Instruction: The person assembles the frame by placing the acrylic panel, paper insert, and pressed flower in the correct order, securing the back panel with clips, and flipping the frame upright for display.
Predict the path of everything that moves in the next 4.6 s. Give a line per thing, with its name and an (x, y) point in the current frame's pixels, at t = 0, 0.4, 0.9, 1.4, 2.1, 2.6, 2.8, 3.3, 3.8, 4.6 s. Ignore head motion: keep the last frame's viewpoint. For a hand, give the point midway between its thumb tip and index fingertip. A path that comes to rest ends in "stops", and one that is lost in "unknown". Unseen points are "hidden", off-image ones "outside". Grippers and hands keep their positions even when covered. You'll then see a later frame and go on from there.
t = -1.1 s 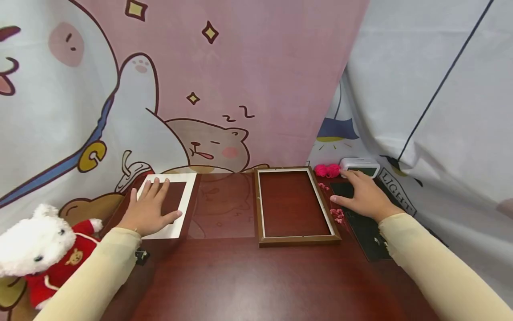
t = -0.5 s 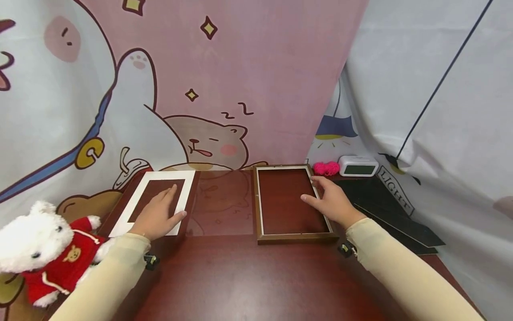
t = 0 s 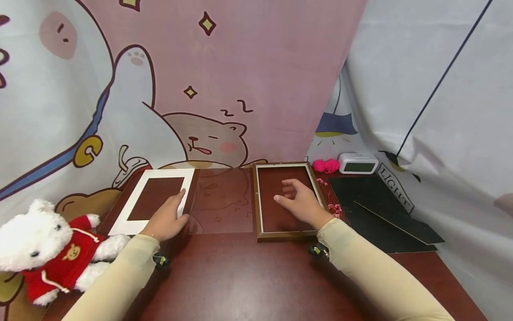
right hand: (284, 191) (259, 196) (241, 204) (239, 203) (243, 199) (247, 196) (247, 198) (240, 199) (244, 197) (251, 200)

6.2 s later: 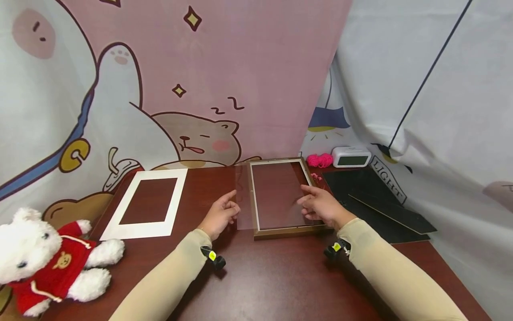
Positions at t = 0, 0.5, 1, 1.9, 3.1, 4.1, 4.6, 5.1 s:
clear acrylic panel: (270, 193) (284, 191) (285, 189) (285, 193) (267, 196) (252, 196) stops
wooden picture frame: (285, 194) (285, 194) (285, 194) (285, 194) (267, 198) (252, 198) stops
left hand: (243, 200) (255, 195) (260, 195) (257, 197) (243, 211) (225, 211) (193, 195) (179, 203)
right hand: (307, 194) (319, 192) (322, 191) (323, 191) (309, 201) (291, 203) stops

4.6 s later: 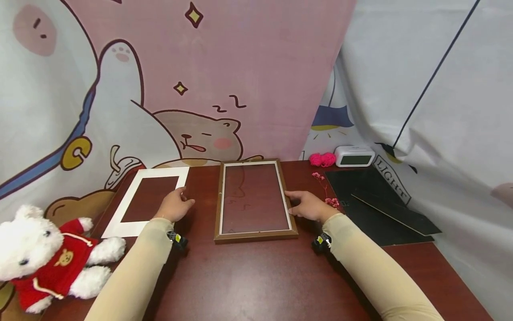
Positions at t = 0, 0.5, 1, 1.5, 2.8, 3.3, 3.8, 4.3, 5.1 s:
white paper mat: (150, 199) (150, 199) (151, 199) (158, 196) (227, 189) (238, 190) (252, 189) stops
left hand: (195, 194) (180, 201) (180, 201) (185, 204) (252, 202) (248, 194) (221, 193) (227, 199) (228, 196)
right hand: (292, 202) (292, 202) (293, 202) (291, 201) (264, 186) (274, 184) (289, 181) (288, 183) (286, 184)

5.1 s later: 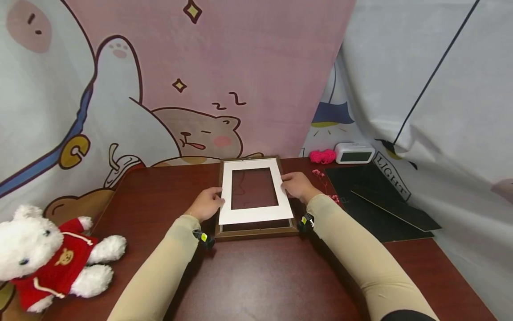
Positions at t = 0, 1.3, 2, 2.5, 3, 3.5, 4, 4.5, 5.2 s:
white paper mat: (254, 188) (256, 199) stops
pink dried flower sprig: (334, 199) (334, 199) (334, 199) (334, 199) (334, 199) (332, 201) (324, 197) (289, 187) (259, 189)
left hand: (228, 194) (226, 210) (231, 228) stops
right hand: (286, 182) (294, 193) (338, 191) (351, 207) (347, 214) (347, 212) (340, 208) (306, 200) (274, 198)

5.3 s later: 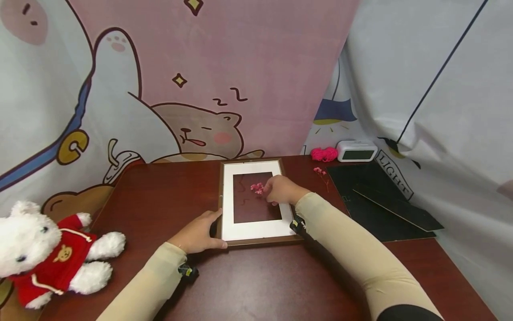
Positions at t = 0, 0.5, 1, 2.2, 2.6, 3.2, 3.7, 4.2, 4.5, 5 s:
pink dried flower sprig: (258, 189) (249, 189) stops
pink dried flower sprig: (320, 171) (320, 171) (320, 171) (320, 171) (320, 171) (320, 171) (321, 172) (321, 172) (318, 172) (297, 166)
right hand: (272, 198) (258, 198) (257, 197) (336, 185) (336, 186) (334, 186) (334, 187) (332, 187) (330, 187) (310, 182)

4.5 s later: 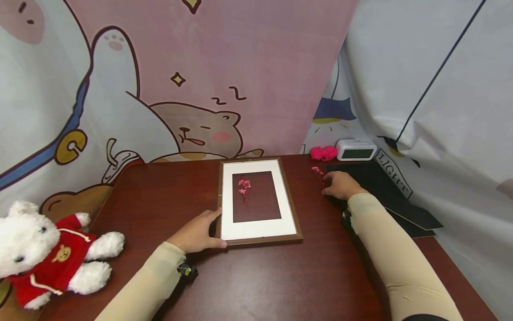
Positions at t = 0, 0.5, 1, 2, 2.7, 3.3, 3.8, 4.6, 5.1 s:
pink dried flower sprig: (317, 171) (296, 165) (265, 179) (258, 185) (259, 185) (259, 185) (259, 185) (259, 185) hidden
black back panel with stand: (378, 193) (378, 193) (378, 193) (378, 193) (378, 193) (373, 199) (360, 202) (301, 202) (274, 198)
right hand: (330, 186) (309, 181) (278, 194) (275, 194) (357, 182) (390, 200) (377, 200) (322, 198) (297, 196)

